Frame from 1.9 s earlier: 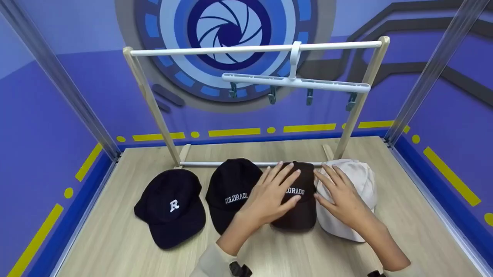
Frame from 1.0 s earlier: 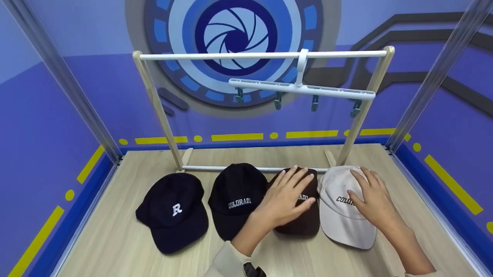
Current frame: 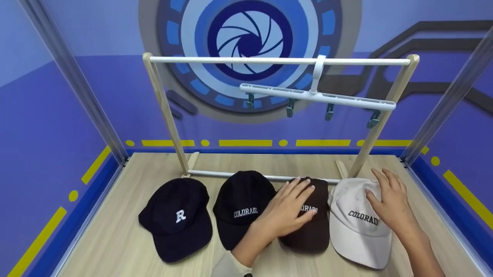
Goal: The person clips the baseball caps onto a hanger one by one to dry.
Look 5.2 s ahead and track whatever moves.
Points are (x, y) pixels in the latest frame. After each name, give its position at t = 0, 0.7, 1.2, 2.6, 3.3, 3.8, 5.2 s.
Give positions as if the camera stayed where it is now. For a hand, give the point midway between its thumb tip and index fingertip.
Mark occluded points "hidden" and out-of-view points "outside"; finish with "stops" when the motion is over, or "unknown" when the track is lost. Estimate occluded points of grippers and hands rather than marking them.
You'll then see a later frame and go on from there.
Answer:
white Colorado baseball cap: (360, 221) (360, 221) (360, 221) (361, 223) (364, 217) (364, 205) (357, 177)
left hand: (317, 198) (337, 203) (346, 192) (355, 188) (356, 190) (360, 177) (360, 153)
right hand: (372, 181) (381, 195) (380, 192) (374, 186) (372, 181) (375, 171) (377, 149)

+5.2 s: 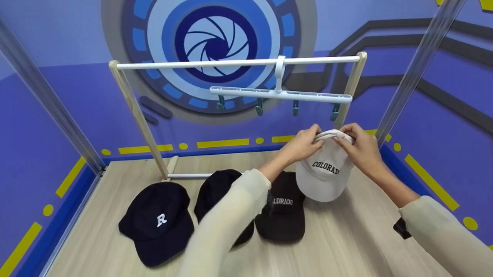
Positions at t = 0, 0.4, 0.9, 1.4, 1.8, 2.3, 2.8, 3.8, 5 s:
white Colorado baseball cap: (324, 166) (311, 175) (303, 174) (304, 164) (315, 160) (319, 160) (320, 159) (319, 164) (315, 169)
left hand: (325, 144) (315, 150) (306, 148) (308, 141) (319, 136) (325, 123) (331, 114) (334, 118) (330, 124)
right hand: (340, 139) (327, 146) (320, 146) (323, 138) (334, 133) (337, 133) (340, 132) (339, 138) (333, 139)

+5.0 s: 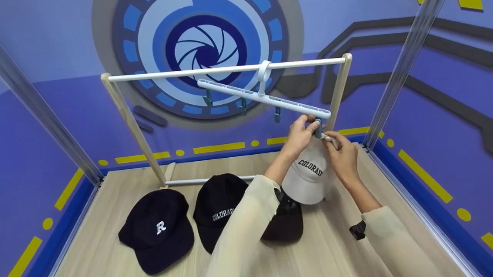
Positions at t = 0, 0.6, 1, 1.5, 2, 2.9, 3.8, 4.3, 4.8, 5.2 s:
white Colorado baseball cap: (309, 169) (310, 170) (310, 169) (311, 171) (312, 170) (324, 168) (309, 161) stops
brown Colorado baseball cap: (287, 215) (287, 215) (287, 215) (287, 215) (287, 215) (287, 215) (287, 215) (287, 215) (269, 208) (271, 209)
pale blue hanger with teal clips: (263, 98) (262, 97) (261, 97) (260, 98) (262, 97) (276, 95) (271, 89) stops
left hand: (321, 125) (319, 126) (318, 126) (317, 126) (316, 129) (281, 175) (266, 191) (266, 193) (267, 187) (268, 181)
right hand: (325, 139) (325, 137) (325, 138) (324, 138) (326, 138) (338, 138) (311, 176) (294, 181) (288, 176) (287, 176)

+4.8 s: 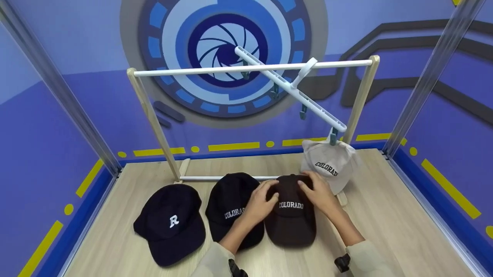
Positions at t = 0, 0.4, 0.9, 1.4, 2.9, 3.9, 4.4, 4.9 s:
left hand: (281, 189) (282, 182) (282, 175) (283, 179) (291, 180) (288, 182) (287, 174) (287, 171)
right hand: (302, 179) (301, 178) (299, 177) (296, 178) (297, 183) (299, 179) (296, 176) (294, 172)

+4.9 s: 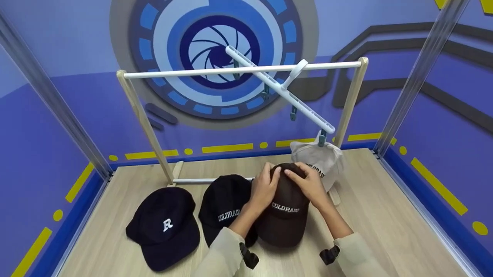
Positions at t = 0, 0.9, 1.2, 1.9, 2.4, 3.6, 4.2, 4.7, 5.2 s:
brown Colorado baseball cap: (283, 206) (283, 199) (282, 198) (284, 195) (284, 193) (284, 189) (286, 184) (287, 177) (288, 171)
left hand: (281, 172) (283, 165) (283, 162) (284, 159) (284, 157) (286, 153) (289, 148) (291, 141) (293, 136)
right hand: (288, 172) (291, 165) (290, 164) (291, 160) (292, 157) (293, 152) (296, 148) (299, 141) (301, 136)

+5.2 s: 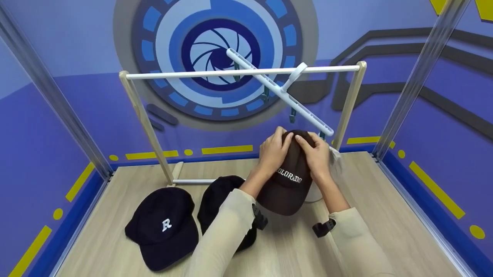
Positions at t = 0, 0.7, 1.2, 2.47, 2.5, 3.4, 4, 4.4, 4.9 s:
brown Colorado baseball cap: (287, 173) (289, 166) (289, 167) (291, 165) (291, 165) (289, 167) (290, 166) (292, 166) (290, 162)
left hand: (292, 138) (292, 120) (294, 113) (300, 118) (300, 118) (297, 119) (296, 125) (294, 135) (287, 140)
right hand: (299, 138) (301, 135) (299, 137) (305, 136) (305, 135) (304, 138) (310, 141) (315, 147) (289, 166)

